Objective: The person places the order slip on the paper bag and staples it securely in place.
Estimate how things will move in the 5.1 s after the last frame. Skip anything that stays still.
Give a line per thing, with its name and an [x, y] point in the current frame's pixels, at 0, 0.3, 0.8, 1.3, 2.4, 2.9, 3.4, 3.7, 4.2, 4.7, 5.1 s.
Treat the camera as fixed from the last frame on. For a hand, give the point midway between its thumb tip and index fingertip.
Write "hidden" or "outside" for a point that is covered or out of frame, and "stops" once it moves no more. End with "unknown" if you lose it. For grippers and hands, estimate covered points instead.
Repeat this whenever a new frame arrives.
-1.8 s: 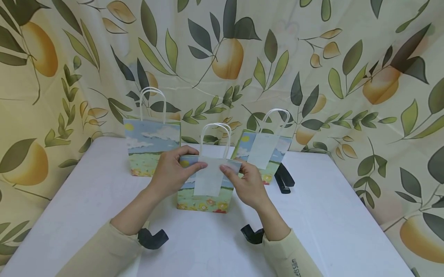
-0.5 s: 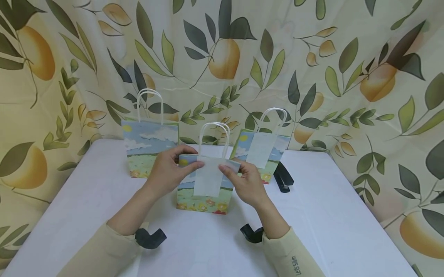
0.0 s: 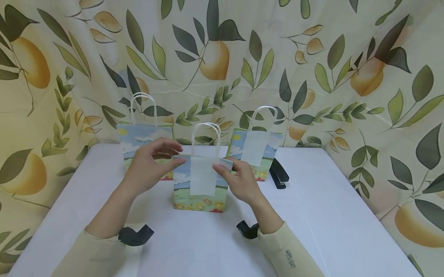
black stapler: [279, 173] [279, 173] [279, 173] [279, 173] [279, 173] [279, 173] [277, 174] [277, 174] [276, 176] [281, 168] [296, 149]
left hand: [191, 156] [187, 166] [186, 168] [205, 168] [194, 174] stops
right hand: [221, 167] [222, 167] [222, 167] [222, 167] [265, 146] [290, 153] [289, 168] [287, 170] [285, 172] [292, 163] [308, 146]

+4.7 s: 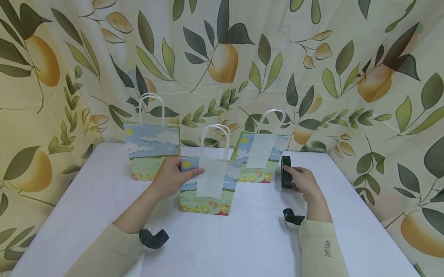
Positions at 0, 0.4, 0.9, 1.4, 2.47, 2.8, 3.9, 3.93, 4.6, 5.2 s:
black stapler: [287, 172] [303, 153] [298, 142] [289, 144] [251, 161] [242, 163] [224, 153] [224, 153] [220, 151] [220, 151]
left hand: [201, 175] [201, 175] [205, 175] [204, 175] [211, 174] [213, 175] [213, 175] [213, 175] [215, 172] [222, 168]
right hand: [297, 167] [314, 150] [304, 142] [287, 148] [250, 168] [240, 167] [229, 153] [228, 155] [223, 161] [223, 161]

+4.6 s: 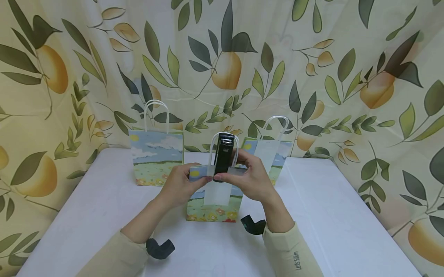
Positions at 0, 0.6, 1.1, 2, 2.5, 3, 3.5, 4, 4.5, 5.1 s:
black stapler: [223, 156] [224, 156] [224, 156] [225, 154] [225, 153] [225, 153] [226, 155] [226, 157] [228, 157] [242, 147]
left hand: [218, 178] [226, 173] [228, 172] [229, 171] [227, 170] [227, 171] [227, 174] [226, 174] [222, 170] [223, 174]
right hand: [227, 166] [226, 166] [227, 166] [227, 162] [227, 162] [227, 162] [228, 164] [228, 165] [233, 158] [247, 150]

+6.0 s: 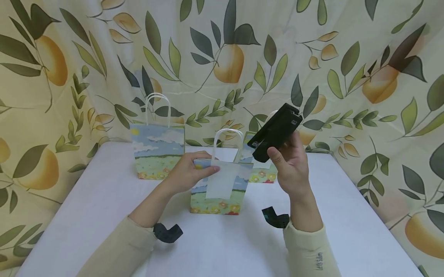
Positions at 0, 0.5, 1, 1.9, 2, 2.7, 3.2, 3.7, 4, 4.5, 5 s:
black stapler: [275, 132] [283, 137] [323, 138] [317, 145] [316, 147] [310, 154] [302, 161] [297, 166] [294, 170] [291, 174] [290, 175]
right hand: [279, 134] [297, 139] [312, 138] [321, 140] [323, 141] [311, 153] [308, 160] [305, 166] [302, 169] [299, 173] [298, 174]

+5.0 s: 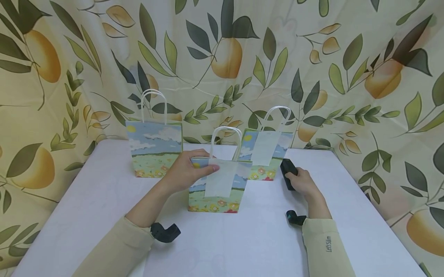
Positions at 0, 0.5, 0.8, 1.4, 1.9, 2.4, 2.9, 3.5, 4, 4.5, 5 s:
left hand: [226, 166] [225, 165] [225, 165] [226, 166] [226, 169] [225, 169] [224, 168] [225, 169] [225, 171] [218, 179] [211, 191]
right hand: [298, 172] [299, 171] [299, 170] [302, 162] [311, 146] [306, 143] [271, 159] [246, 172] [242, 177] [241, 182] [240, 190]

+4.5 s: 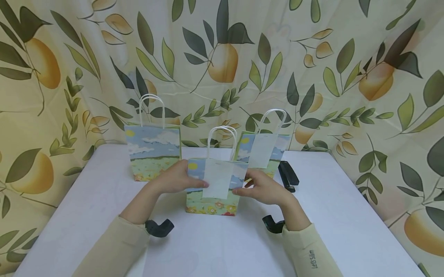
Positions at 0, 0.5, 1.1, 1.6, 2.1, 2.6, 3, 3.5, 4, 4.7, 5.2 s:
landscape-print paper bag: [214, 188] [214, 187] [215, 183] [214, 173] [213, 168] [211, 164] stops
white order slip: [217, 179] [217, 179] [217, 175] [216, 165] [214, 160] [212, 157] stops
left hand: [216, 181] [208, 193] [198, 192] [200, 176] [198, 172] [197, 176] [196, 176] [196, 174] [195, 172] [188, 169] [169, 170]
right hand: [238, 184] [237, 192] [237, 194] [237, 183] [240, 183] [238, 182] [238, 180] [236, 179] [240, 179] [229, 179] [216, 180]

